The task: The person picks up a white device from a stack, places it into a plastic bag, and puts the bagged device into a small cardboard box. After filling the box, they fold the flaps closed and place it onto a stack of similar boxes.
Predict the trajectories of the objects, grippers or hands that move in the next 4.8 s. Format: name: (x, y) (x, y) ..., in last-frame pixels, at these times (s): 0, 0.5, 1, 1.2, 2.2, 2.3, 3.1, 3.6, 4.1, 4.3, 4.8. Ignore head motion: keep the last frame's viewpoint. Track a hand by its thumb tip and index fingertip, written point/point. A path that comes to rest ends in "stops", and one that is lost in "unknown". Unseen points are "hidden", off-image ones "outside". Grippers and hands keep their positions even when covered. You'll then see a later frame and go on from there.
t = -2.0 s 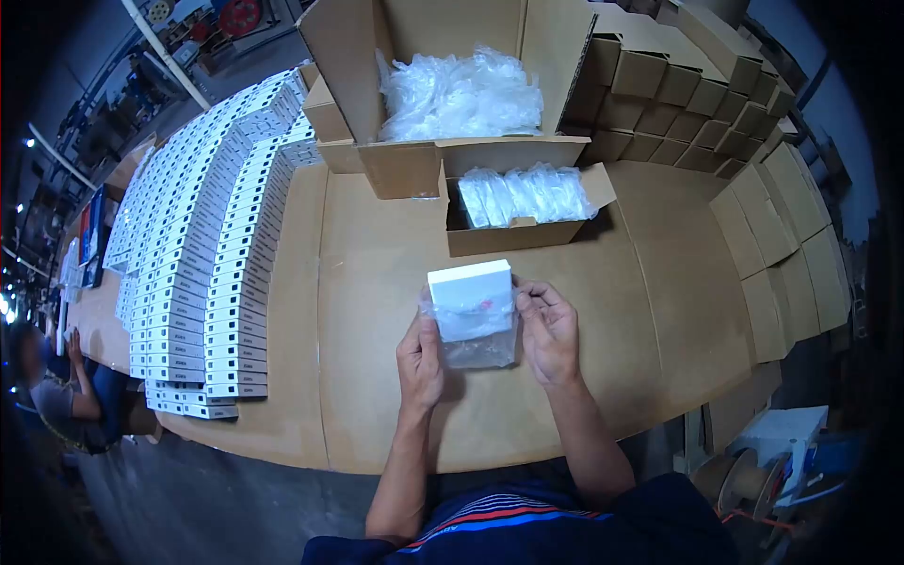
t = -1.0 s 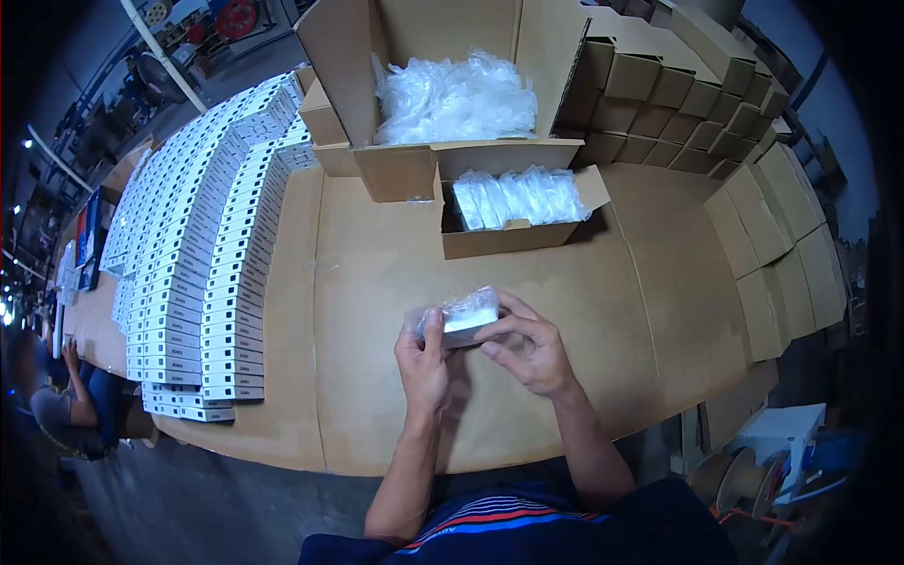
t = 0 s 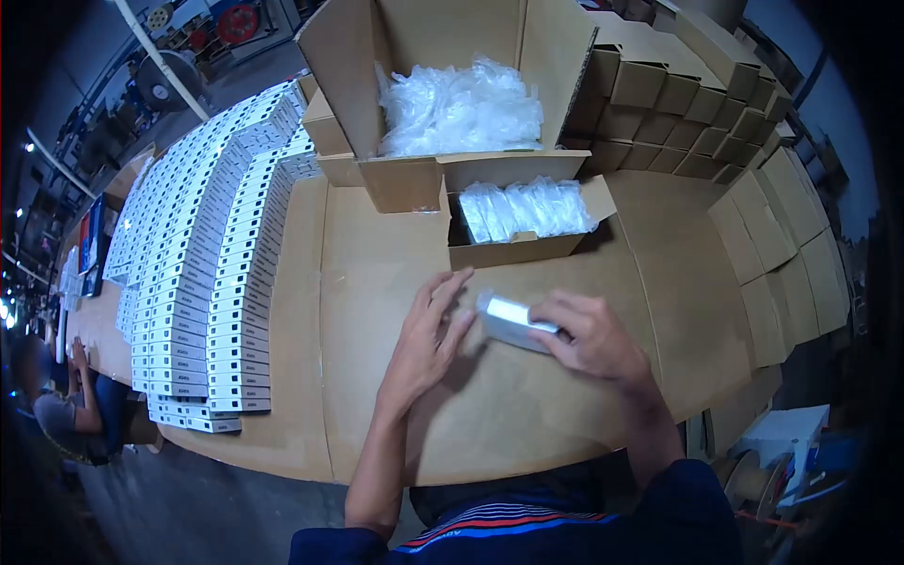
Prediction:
white device: (517, 322) (474, 200) (455, 213) (451, 214) hidden hidden hidden (455, 219) stops
clear plastic bag: (514, 321) (475, 195) (458, 208) (453, 211) hidden hidden hidden (456, 217) stops
white device: hidden hidden hidden hidden (262, 136) (263, 136) (311, 153) (506, 32) (528, 25) (505, 39) (546, 186)
clear plastic bag: hidden hidden hidden hidden hidden hidden hidden hidden (455, 59) (452, 72) (484, 206)
left hand: (470, 314)/(467, 275) (464, 272)/(433, 228) (438, 291)/(433, 236) (429, 291)/(431, 235) (254, 147)/(252, 130) (251, 152)/(251, 143) (259, 201)/(280, 227) (501, 118)/(501, 103) (424, 27)/(424, 30) (425, 32)/(426, 31) (424, 212)/(428, 197)
right hand: (534, 335)/(535, 318) (482, 230)/(492, 204) (449, 242)/(453, 223) (438, 270)/(449, 221) (274, 146)/(249, 116) (269, 135)/(254, 118) (319, 151)/(305, 164) (494, 39)/(511, 55) (491, 41)/(514, 12) (467, 71)/(483, 35) (525, 215)/(522, 225)

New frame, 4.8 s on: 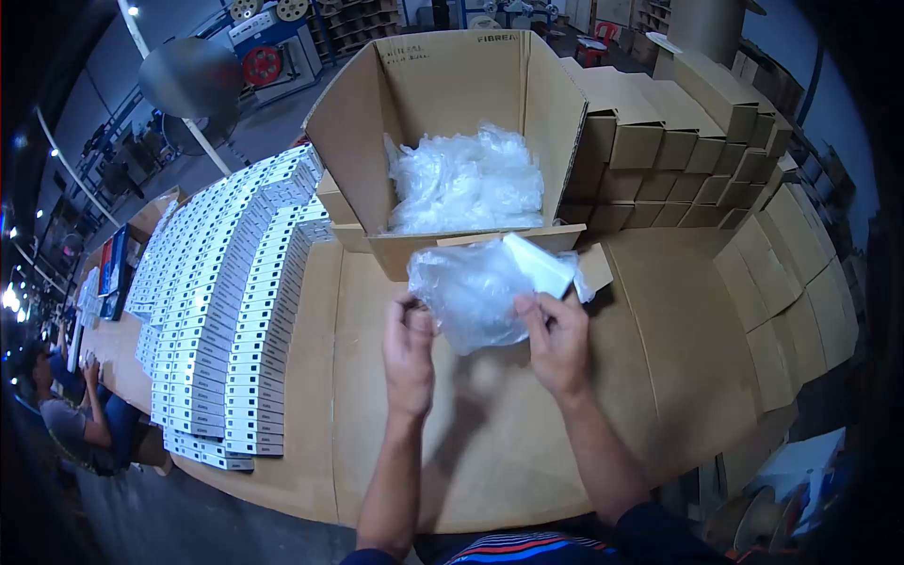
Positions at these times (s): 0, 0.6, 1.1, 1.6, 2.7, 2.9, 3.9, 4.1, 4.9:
white device: (538, 268) (529, 364) (531, 366) (535, 368) (532, 394) (542, 395) (510, 367) (507, 370) (481, 380)
clear plastic bag: (476, 294) (481, 400) (496, 403) (504, 412) (505, 411) (498, 394) (493, 405) (497, 402) (482, 412)
left hand: (419, 304)/(425, 285) (428, 375)/(425, 372) (483, 389)/(473, 381) (482, 387)/(478, 376) (488, 391)/(477, 389) (468, 376)/(443, 344) (507, 420)/(489, 391) (506, 426)/(489, 391) (447, 392)/(467, 379)
right hand: (514, 301)/(513, 308) (511, 392)/(515, 385) (514, 393)/(520, 386) (520, 396)/(524, 388) (522, 420)/(531, 412) (521, 415)/(530, 410) (533, 366)/(548, 351) (532, 361)/(539, 353) (516, 387)/(519, 380)

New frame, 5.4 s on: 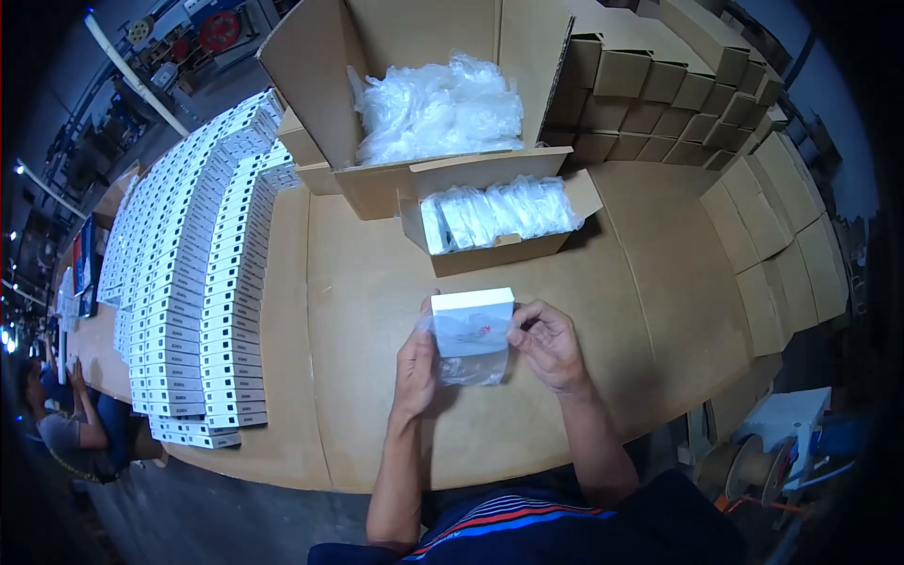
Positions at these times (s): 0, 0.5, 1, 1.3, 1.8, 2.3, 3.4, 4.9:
white device: (472, 322) (463, 325) (456, 326) (457, 332) (469, 347) (474, 343) (474, 346) (482, 322)
clear plastic bag: (470, 346) (467, 338) (467, 347) (465, 349) (470, 341) (475, 335) (478, 341) (478, 321)
left hand: (420, 328)/(428, 296) (420, 326)/(426, 295) (431, 323)/(426, 298) (428, 323)/(424, 300) (440, 325)/(445, 323) (429, 306)/(440, 301) (439, 339)/(456, 343) (454, 341)/(429, 283)
right hand: (507, 334)/(507, 327) (507, 337)/(506, 326) (504, 345)/(498, 331) (498, 340)/(494, 339) (500, 324)/(501, 320) (487, 339)/(503, 300) (539, 325)/(535, 316) (484, 331)/(478, 307)

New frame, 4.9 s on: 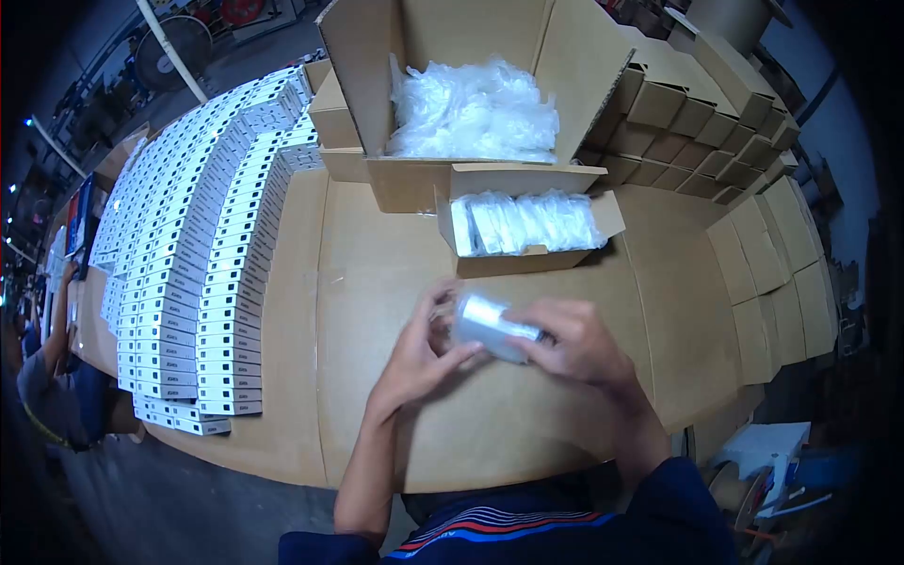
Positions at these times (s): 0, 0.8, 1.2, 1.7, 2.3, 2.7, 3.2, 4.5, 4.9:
white device: (497, 328) (500, 220) (487, 214) (488, 229) (484, 227) (484, 227) (484, 227) hidden hidden
clear plastic bag: (493, 326) (499, 214) (488, 207) (488, 225) (485, 225) (485, 225) (485, 225) hidden hidden
small cardboard box: (528, 229) (528, 229) (528, 229) (528, 229) (527, 228) (534, 230) (542, 300) (548, 308) (546, 309)
left hand: (480, 345)/(460, 284) (491, 268)/(454, 202) (488, 260)/(458, 199) (486, 268)/(458, 201) (482, 263)/(457, 205) (519, 268)/(448, 191) (534, 321)/(476, 247) (509, 328)/(509, 316) (508, 336)/(515, 318)
right hand: (515, 338)/(513, 314) (480, 236)/(490, 224) (474, 225)/(480, 206) (496, 270)/(480, 218) (592, 279)/(615, 229) (569, 265)/(581, 209) (561, 341)/(600, 294) (558, 358)/(570, 341) (552, 354)/(561, 348)

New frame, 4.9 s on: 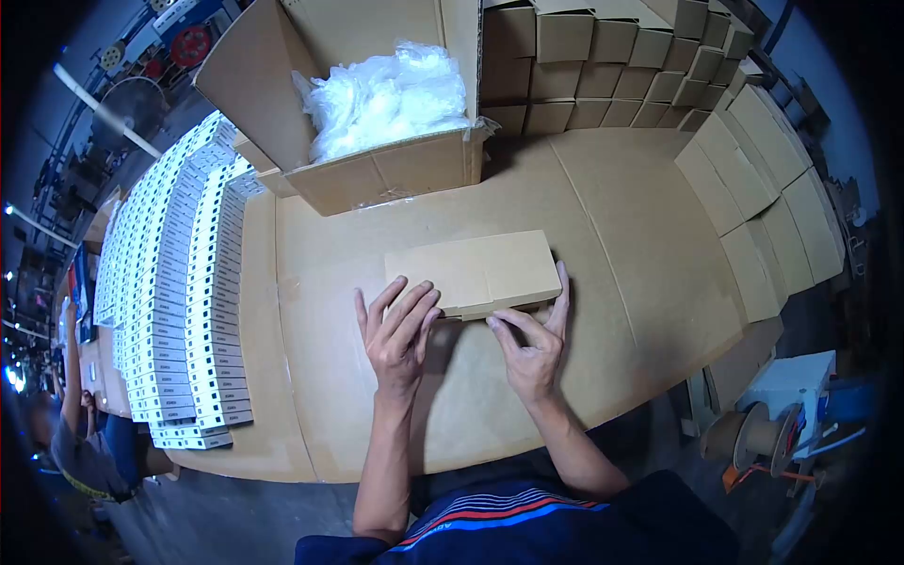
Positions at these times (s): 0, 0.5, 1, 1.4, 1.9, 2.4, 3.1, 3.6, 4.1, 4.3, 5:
small cardboard box: (473, 277) (470, 277) (469, 275) (470, 276) (466, 278) (467, 276) (476, 273) (692, 286) (778, 259) (776, 257) (781, 251)
left hand: (434, 311)/(434, 292) (449, 324)/(449, 305) (460, 319)/(459, 311) (467, 322)/(466, 312) (462, 318)/(456, 320) (471, 323)/(453, 290) (453, 313)/(396, 254) (654, 283)/(665, 233) (773, 229)/(791, 211) (768, 225)/(783, 204) (768, 157)/(779, 137)
right hand: (489, 322)/(497, 315) (493, 323)/(498, 310) (547, 308)/(535, 285) (498, 321)/(496, 309) (495, 314)/(505, 316) (490, 319)/(499, 307) (525, 302)/(549, 229) (709, 335)/(748, 313) (791, 299)/(813, 298) (787, 294)/(808, 293) (796, 228)/(810, 219)

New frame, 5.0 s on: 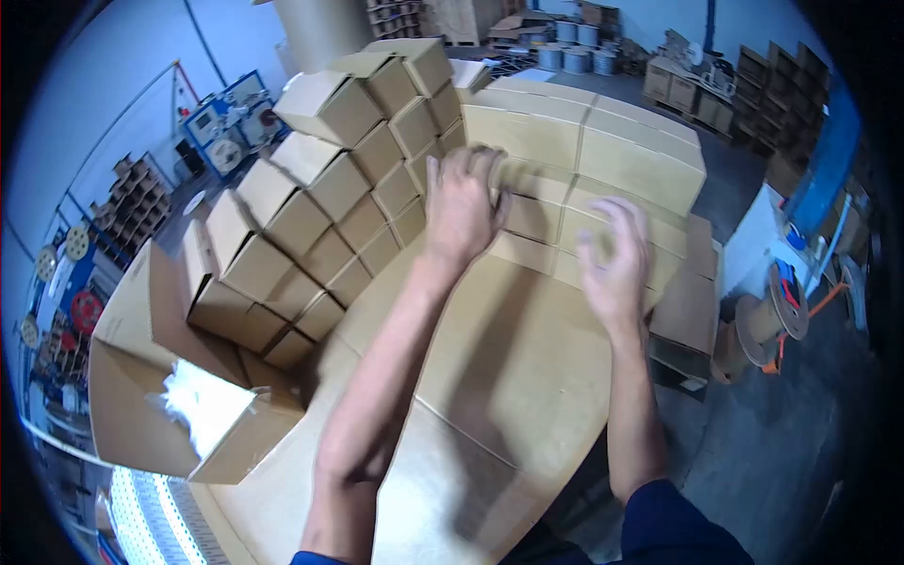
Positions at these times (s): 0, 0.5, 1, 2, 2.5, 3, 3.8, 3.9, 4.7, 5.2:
small cardboard box: (328, 107) (307, 102) (256, 60) (339, 545) (354, 545) (326, 546) (282, 445) (267, 453) (218, 485) (218, 485)
left hand: (502, 187)/(498, 150) (307, 75)/(301, 87) (245, 63)/(257, 61) outside/(274, 546) (286, 551)/(300, 545) outside/(276, 558) (229, 501)/(213, 503) (268, 489)/(253, 484) (173, 516)/(165, 512) (137, 471)/(126, 459)
right hand: (588, 233)/(598, 206) (321, 131)/(333, 73) (242, 124)/(268, 47) (377, 552)/(338, 499) (363, 498)/(376, 504) (360, 540)/(336, 513) (296, 402)/(300, 389) (291, 406)/(295, 390) (193, 513)/(173, 500) (170, 488)/(146, 473)

